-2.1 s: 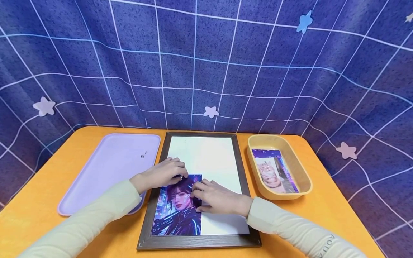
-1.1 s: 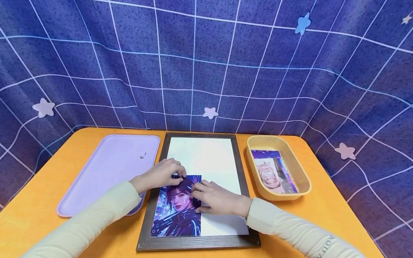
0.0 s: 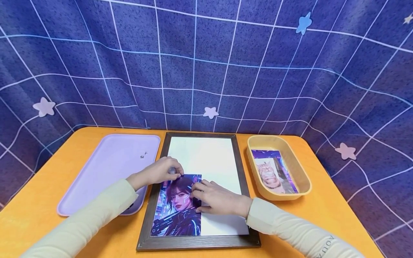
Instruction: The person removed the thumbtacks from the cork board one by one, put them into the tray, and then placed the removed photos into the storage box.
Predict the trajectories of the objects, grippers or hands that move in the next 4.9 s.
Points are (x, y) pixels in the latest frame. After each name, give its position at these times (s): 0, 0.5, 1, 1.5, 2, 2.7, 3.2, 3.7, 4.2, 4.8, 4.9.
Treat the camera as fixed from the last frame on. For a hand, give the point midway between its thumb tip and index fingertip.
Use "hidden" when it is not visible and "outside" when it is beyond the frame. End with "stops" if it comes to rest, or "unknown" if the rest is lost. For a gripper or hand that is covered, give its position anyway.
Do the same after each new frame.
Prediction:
small metal thumbtack: (180, 174) (174, 171) (157, 161) (143, 158) (138, 161) (138, 162) hidden hidden hidden (138, 164) (138, 164)
left hand: (178, 176) (171, 172) (153, 161) (139, 159) (134, 162) (134, 160) (141, 157) (153, 161) (161, 169) (168, 175) (168, 176)

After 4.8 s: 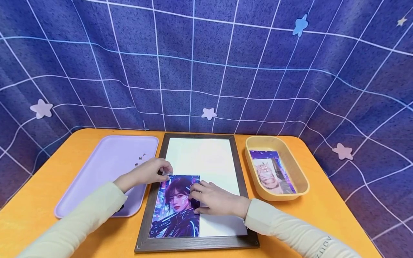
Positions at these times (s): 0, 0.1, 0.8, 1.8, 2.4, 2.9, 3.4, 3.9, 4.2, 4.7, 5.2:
purple cyberpunk woman photo: (177, 205) (177, 205) (177, 204) (178, 204) (178, 203) (178, 202) (177, 202) (177, 202) (178, 201) (178, 199) (181, 194)
left hand: (166, 176) (166, 177) (167, 178) (167, 178) (167, 177) (167, 176) (166, 174) (166, 173) (167, 172) (167, 169) (169, 164)
right hand: (187, 205) (187, 205) (187, 205) (197, 191) (220, 178) (240, 166) (265, 157) (284, 156) (289, 157) stops

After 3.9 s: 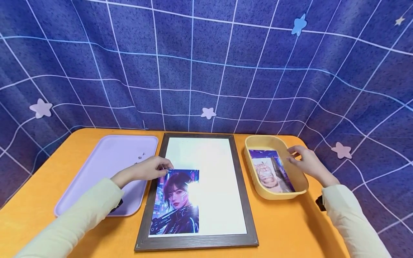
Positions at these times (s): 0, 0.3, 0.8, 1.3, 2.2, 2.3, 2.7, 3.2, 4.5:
purple cyberpunk woman photo: (177, 201) (177, 200) (178, 198) (180, 193) (190, 177) (191, 175) (200, 166) (210, 158) (250, 149)
left hand: (166, 172) (166, 171) (167, 169) (169, 163) (176, 148) (178, 146) (184, 139) (197, 131) (234, 123)

